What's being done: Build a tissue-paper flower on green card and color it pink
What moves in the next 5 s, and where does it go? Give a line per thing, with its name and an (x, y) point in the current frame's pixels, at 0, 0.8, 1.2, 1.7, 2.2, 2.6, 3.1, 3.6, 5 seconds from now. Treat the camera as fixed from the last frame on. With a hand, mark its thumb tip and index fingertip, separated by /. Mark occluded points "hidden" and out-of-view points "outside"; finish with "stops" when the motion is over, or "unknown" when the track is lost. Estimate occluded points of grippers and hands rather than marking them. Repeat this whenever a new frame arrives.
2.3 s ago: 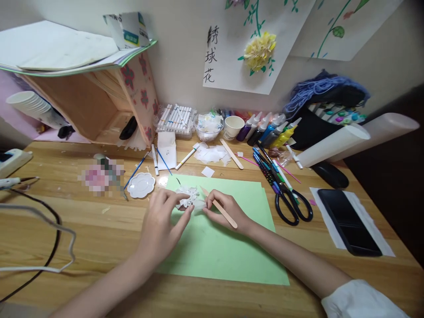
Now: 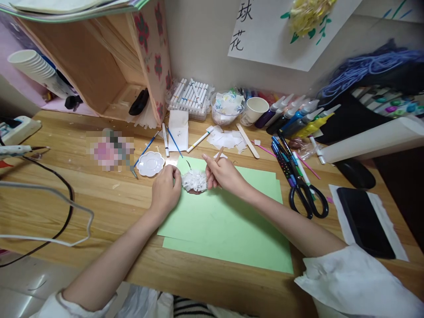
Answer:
wooden craft stick: (215, 162) (230, 185) (230, 170) (228, 182) (220, 162) (229, 170) (242, 163) (242, 151) (251, 167)
right hand: (204, 154)/(208, 178) (215, 175)/(213, 193) (222, 157)/(216, 179) (214, 172)/(214, 190) (212, 150)/(213, 173) (222, 160)/(220, 162) (230, 156)/(230, 155) (233, 147)/(231, 145) (239, 161)/(241, 160)

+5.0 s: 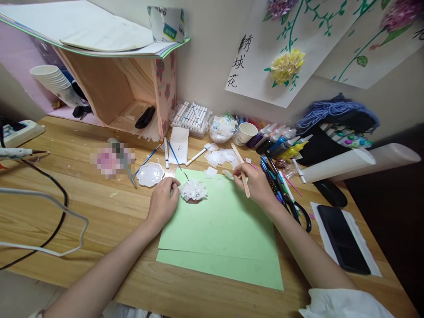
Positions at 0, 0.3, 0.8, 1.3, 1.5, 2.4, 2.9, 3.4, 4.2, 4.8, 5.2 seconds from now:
wooden craft stick: (244, 182) (245, 200) (226, 212) (222, 205) (223, 203) (227, 204) (225, 210) (224, 209) (212, 182) (223, 199) (212, 186)
white tissue square: (228, 174) (216, 199) (192, 216) (193, 207) (196, 207) (200, 204) (200, 199) hidden hidden hidden hidden
left hand: (175, 185)/(180, 186) (191, 199)/(192, 191) (190, 210)/(190, 213) (190, 203)/(190, 205) (194, 203)/(192, 205) (197, 202)/(197, 199) (196, 198)/(195, 199) (179, 184)/(179, 187) (178, 187)/(179, 185) (178, 187)/(179, 185) (179, 188)/(178, 181)
right hand: (234, 176)/(235, 175) (223, 200)/(226, 197) (213, 205)/(203, 216) (212, 195)/(202, 205) (212, 193)/(202, 202) (216, 191)/(206, 203) (215, 199)/(207, 212) (215, 201)/(206, 212) (203, 171)/(202, 193) (210, 189)/(208, 205) (202, 178)/(202, 196)

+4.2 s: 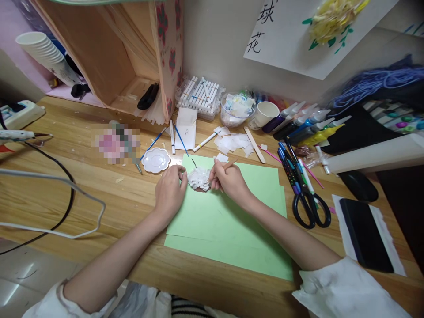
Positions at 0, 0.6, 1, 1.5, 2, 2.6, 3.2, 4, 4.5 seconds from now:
wooden craft stick: (223, 170) (234, 189) (223, 174) (220, 160) (235, 173) (239, 161) (244, 192) (225, 206) (237, 205)
white tissue square: hidden hidden hidden hidden hidden hidden (211, 190) (199, 203) (194, 200)
left hand: (185, 174)/(185, 172) (184, 174)/(185, 171) (186, 175)/(184, 168) (185, 175)/(184, 167) (179, 171)/(181, 165) (178, 172)/(181, 167) (192, 183)/(194, 176) (192, 197)/(194, 197) (188, 199)/(189, 201)
right hand: (213, 158)/(210, 181) (220, 178)/(217, 194) (212, 165)/(211, 185) (211, 156)/(211, 175) (225, 165)/(224, 168) (227, 159)/(230, 158) (217, 187)/(229, 186) (207, 200)/(212, 202) (223, 194)/(208, 203)

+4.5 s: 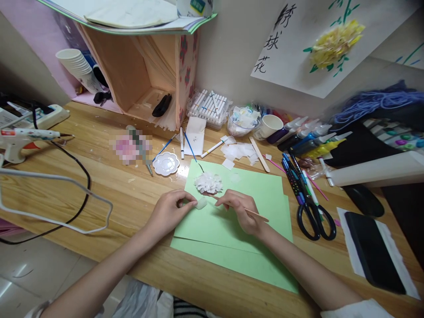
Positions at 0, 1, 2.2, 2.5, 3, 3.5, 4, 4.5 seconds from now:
wooden craft stick: (244, 209) (231, 200) (222, 181) (221, 174) (254, 181) (246, 186) (231, 210) (226, 209)
white tissue square: (201, 203) (203, 192) hidden hidden hidden hidden hidden hidden
white tissue square: hidden hidden hidden hidden hidden hidden (206, 205) (197, 199)
left hand: (196, 202)/(196, 204) (196, 192)/(197, 193) (189, 191)/(195, 188) (190, 189)/(195, 189) (189, 189)/(194, 189) (187, 188)/(191, 189) (205, 204)/(205, 203) (193, 196)/(193, 199)
right hand: (231, 198)/(216, 206) (216, 191)/(210, 198) (210, 174)/(208, 190) (207, 167)/(206, 184) (236, 172)/(228, 177) (240, 182)/(238, 185) (211, 203)/(214, 202) (213, 197)/(204, 209)

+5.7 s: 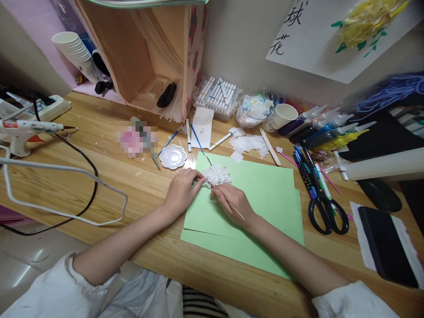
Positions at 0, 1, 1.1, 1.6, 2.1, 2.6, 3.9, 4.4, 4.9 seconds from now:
wooden craft stick: (229, 204) (264, 192) (247, 202) (231, 195) (230, 166) (265, 167) (257, 179) (253, 184) (255, 183)
white tissue square: (237, 156) (237, 156) (237, 156) (237, 156) (237, 156) (237, 156) (229, 167) stops
left hand: (204, 179)/(203, 181) (199, 174)/(200, 182) (199, 174)/(200, 182) (199, 175)/(199, 182) (199, 176)/(199, 181) (200, 175)/(199, 181) (229, 163)/(226, 165) stops
right hand: (216, 191)/(212, 199) (244, 177)/(233, 188) (231, 188)/(223, 199) (214, 186)/(215, 197) (215, 158)/(213, 177) (245, 153)/(236, 163) (236, 170)/(242, 172) (237, 174)/(238, 177) (239, 174)/(240, 177)

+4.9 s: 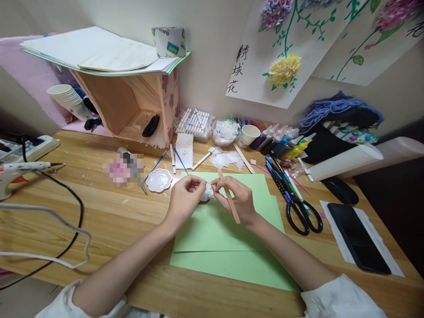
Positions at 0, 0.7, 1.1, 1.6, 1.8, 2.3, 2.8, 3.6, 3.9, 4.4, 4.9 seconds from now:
wooden craft stick: (229, 197) (237, 190) (249, 179) (252, 186) (261, 182) (254, 198) (216, 217) (216, 223) (215, 221) (213, 218) (201, 184)
white tissue square: (209, 186) (212, 185) (222, 175) (227, 175) (232, 172) (230, 177) stops
white tissue square: hidden hidden hidden hidden (222, 174) (187, 212) (193, 209) (192, 203) (192, 201) hidden hidden
left hand: (206, 182)/(205, 185) (210, 187)/(211, 189) (203, 192)/(203, 195) (227, 176)/(221, 179) (223, 177)/(219, 180) (187, 210)/(184, 211) (190, 209)/(189, 210) (191, 201)/(189, 200) (191, 199)/(190, 199) stops
right hand: (216, 190)/(216, 193) (215, 182)/(221, 182) (229, 172)/(235, 174) (235, 176)/(241, 177) (241, 172)/(248, 174) (242, 184)/(231, 187) (204, 210)/(204, 220) (204, 215)/(203, 223) (203, 212)/(202, 219) (199, 207)/(201, 217) (191, 180)/(194, 198)

